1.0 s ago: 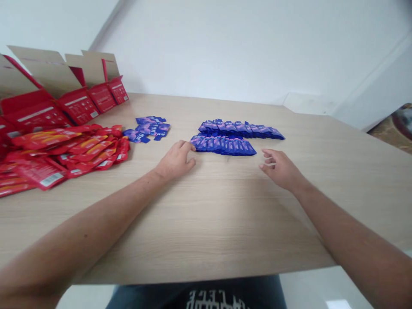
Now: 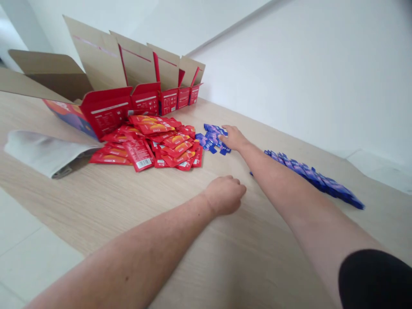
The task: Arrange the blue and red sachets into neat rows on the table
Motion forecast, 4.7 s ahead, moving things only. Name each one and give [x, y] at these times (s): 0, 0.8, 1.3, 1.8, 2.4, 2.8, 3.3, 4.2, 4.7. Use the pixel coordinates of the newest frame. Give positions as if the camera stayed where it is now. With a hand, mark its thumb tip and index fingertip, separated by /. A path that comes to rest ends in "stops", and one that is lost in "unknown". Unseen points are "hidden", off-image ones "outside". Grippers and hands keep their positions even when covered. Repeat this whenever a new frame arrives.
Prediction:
blue sachet: hidden hidden hidden hidden [239, 218] [259, 229] [269, 232] [281, 241] [289, 240]
blue sachet: hidden hidden hidden hidden [252, 237] [278, 253] [280, 253] [291, 246] [290, 259]
blue sachet: hidden hidden hidden hidden [271, 278] [316, 304] [316, 304] [326, 290] [313, 282]
blue sachet: hidden hidden hidden hidden [292, 232] [311, 245] [315, 244] [337, 301] outside
left hand: [237, 198]/[237, 198] [243, 203]/[237, 202] [235, 178]/[233, 180] [239, 179]/[234, 181] [238, 182]/[233, 183] [240, 185]/[235, 184] [287, 258]/[286, 233] outside/[325, 299] [280, 281]/[285, 260]
right hand: [220, 136]/[222, 127] [205, 139]/[210, 132] [208, 153]/[212, 144] unknown

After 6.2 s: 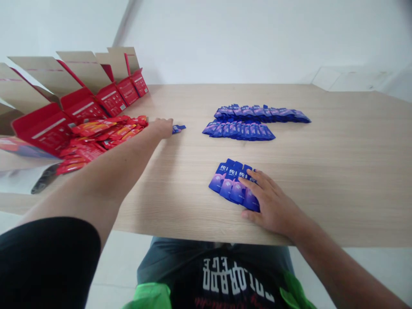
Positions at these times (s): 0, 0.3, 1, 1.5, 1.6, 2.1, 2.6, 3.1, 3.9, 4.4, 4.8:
blue sachet: [220, 177] [220, 177] [220, 177] [220, 177] [220, 177] [220, 177] [220, 177] [220, 177] [236, 183] [288, 171] [311, 144]
blue sachet: [229, 180] [229, 180] [229, 180] [229, 180] [229, 180] [229, 180] [229, 180] [229, 180] [244, 185] [293, 173] [314, 146]
blue sachet: [240, 185] [240, 185] [244, 185] [243, 188] [243, 187] [243, 188] [242, 186] [242, 185] [251, 187] [299, 176] [318, 148]
blue sachet: [252, 193] [252, 193] [254, 193] [253, 195] [253, 195] [253, 196] [253, 193] [254, 193] [258, 189] [307, 181] [326, 151]
blue sachet: [177, 130] [179, 135] [217, 181] [215, 180] [215, 180] [215, 180] [215, 180] [215, 180] [226, 180] [278, 164] [297, 137]
blue sachet: [157, 127] [157, 127] [157, 127] [157, 127] [160, 128] [177, 133] [196, 138] [203, 176] [221, 180] [271, 158] [289, 135]
left hand: [178, 133]/[173, 126] [185, 139]/[178, 132] [218, 169]/[218, 158] [172, 136]/[171, 132] [167, 132]/[165, 126] [174, 129]/[166, 125] [191, 136]/[192, 136] [194, 176]/[199, 182] [228, 206]/[233, 175] [288, 190]/[286, 166] [318, 156]/[305, 142]
right hand: [244, 210]/[241, 181] [243, 209]/[242, 179] [245, 208]/[243, 180] [247, 206]/[243, 181] [248, 206]/[243, 181] [247, 208]/[241, 180] [246, 208]/[242, 181] [246, 208]/[243, 180] [242, 204]/[244, 175] [289, 191]/[289, 166] [311, 158]/[306, 141]

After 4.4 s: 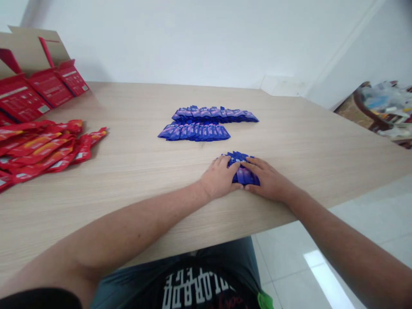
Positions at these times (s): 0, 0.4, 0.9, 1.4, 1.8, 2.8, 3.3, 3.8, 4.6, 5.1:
blue sachet: [238, 169] [256, 143] [244, 135] [241, 136] [238, 134] [236, 133] [235, 133] [235, 132] [242, 132] [242, 132]
blue sachet: [243, 170] [260, 144] [249, 135] [245, 135] [243, 134] [240, 133] [239, 133] [238, 132] [247, 132] [247, 132]
blue sachet: [249, 172] [264, 145] [254, 136] [250, 136] [247, 135] [243, 134] [241, 134] [240, 134] [252, 133] [252, 133]
blue sachet: [256, 175] [271, 146] [260, 137] hidden hidden hidden hidden hidden [258, 133] [256, 133]
blue sachet: [232, 163] [249, 136] [240, 135] [237, 136] [235, 134] [232, 133] [232, 133] [231, 132] [237, 132] [237, 132]
blue sachet: [226, 158] [242, 135] [236, 136] [234, 136] [231, 134] [228, 133] [228, 132] [228, 132] [231, 132] [231, 132]
left hand: [241, 186]/[238, 164] [264, 152]/[254, 141] [265, 159]/[261, 146] [168, 188]/[173, 173] [165, 182]/[172, 170] [198, 168]/[202, 160] [215, 162]/[221, 160] [215, 161]/[219, 159] [214, 161]/[218, 159] [214, 164]/[215, 163]
right hand: [243, 186]/[242, 163] [260, 154]/[256, 139] [252, 147]/[252, 129] [242, 146]/[243, 131] [240, 144]/[240, 129] [236, 142]/[234, 128] [233, 142]/[233, 127] [232, 141]/[232, 126] [254, 139]/[251, 131] [257, 140]/[258, 129]

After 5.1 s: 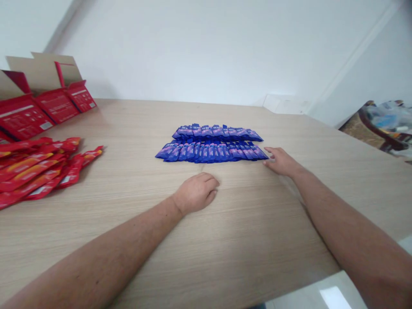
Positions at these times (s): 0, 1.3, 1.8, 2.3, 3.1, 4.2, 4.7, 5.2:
red sachet: [89, 156] [89, 156] [89, 156] [89, 156] [89, 156] [89, 156] [96, 159] [105, 154]
left hand: [215, 191]/[217, 189] [162, 158]/[163, 158] [161, 157]/[162, 158] [161, 161]/[162, 161] [156, 169]/[155, 170] [41, 195]/[30, 176] [93, 180]/[73, 165] [102, 163]/[95, 156]
right hand: [264, 162]/[264, 149] [272, 216]/[274, 199] [273, 216]/[273, 199] [273, 216]/[273, 199] [272, 215]/[270, 201] unknown

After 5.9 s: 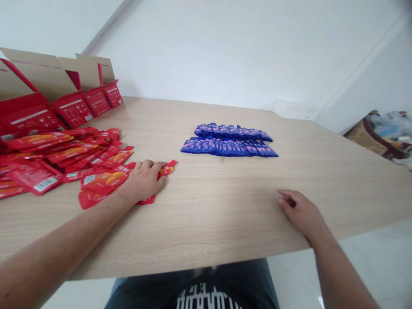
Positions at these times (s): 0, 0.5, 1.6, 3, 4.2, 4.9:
red sachet: [147, 197] [171, 206] [174, 202] [253, 175] [240, 191] [244, 192]
red sachet: [165, 170] [190, 179] [187, 179] [188, 180] [211, 188] [229, 188]
red sachet: [111, 179] [139, 184] [136, 184] [148, 179] stops
red sachet: [92, 198] [127, 200] [129, 199] [140, 194] stops
left hand: [164, 175]/[164, 164] [189, 183]/[191, 172] [184, 191]/[181, 178] [169, 206]/[175, 199] [218, 204]/[208, 189] [240, 210]/[230, 191]
right hand: [281, 199]/[277, 192] [279, 200]/[273, 192] [278, 201]/[273, 194] [260, 188]/[250, 181] [248, 209]/[243, 194] [254, 206]/[254, 187]

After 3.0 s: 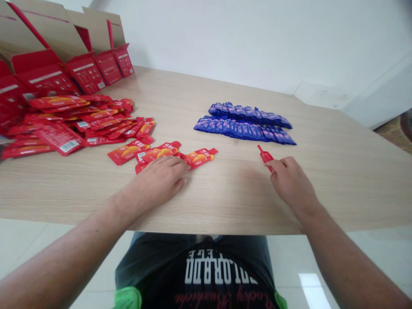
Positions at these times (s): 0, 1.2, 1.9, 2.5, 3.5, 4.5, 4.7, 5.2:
red sachet: [267, 160] [251, 174] [256, 175] stops
red sachet: [200, 157] [220, 168] [239, 170] stops
red sachet: hidden [172, 172] [172, 172] [171, 172] [240, 170] [234, 170] stops
red sachet: [158, 154] [158, 154] [158, 154] [158, 154] [158, 154] [174, 145] [207, 152] [219, 168]
left hand: [183, 178]/[188, 173] [229, 182]/[220, 168] [251, 191]/[242, 172] [169, 182]/[161, 173] [235, 178]/[230, 161] [175, 147]/[169, 142] [206, 154]/[198, 154] [218, 161]/[205, 166]
right hand: [273, 172]/[263, 165] [258, 192]/[255, 177] [266, 189]/[268, 171] [268, 188]/[270, 173] [268, 187]/[268, 172] stops

